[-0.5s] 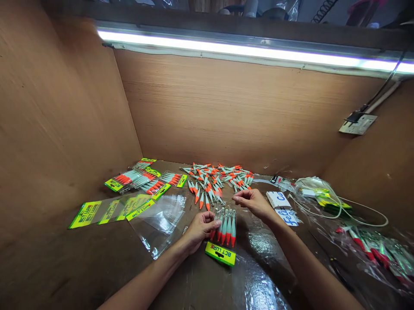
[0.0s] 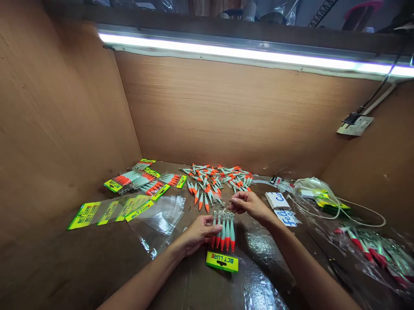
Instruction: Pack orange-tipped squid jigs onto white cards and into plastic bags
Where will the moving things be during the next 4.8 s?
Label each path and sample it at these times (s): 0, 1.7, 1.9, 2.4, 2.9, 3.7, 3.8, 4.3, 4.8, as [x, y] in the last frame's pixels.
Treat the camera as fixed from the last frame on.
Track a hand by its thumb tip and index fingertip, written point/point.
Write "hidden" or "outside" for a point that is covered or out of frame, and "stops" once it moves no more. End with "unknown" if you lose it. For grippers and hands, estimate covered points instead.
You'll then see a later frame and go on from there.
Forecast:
clear bag of orange-tipped squid jigs with yellow header: [223, 242] [218, 247] [221, 248] [222, 248] [220, 256] [220, 263] stops
left hand: [224, 228]/[226, 222] [211, 206]/[219, 205] [216, 208]/[223, 205] [220, 215]/[222, 220] [218, 223]/[217, 226] [221, 242]/[225, 226] [221, 241]/[226, 229] [213, 265]/[224, 236] [221, 243]/[224, 227]
right hand: [232, 199]/[232, 204] [311, 188]/[305, 186] [266, 210]/[258, 202] [231, 215]/[232, 220] [228, 224]/[227, 226] [229, 229]/[224, 232] [230, 231]/[223, 233] [239, 247]/[224, 235] [275, 220]/[278, 206]

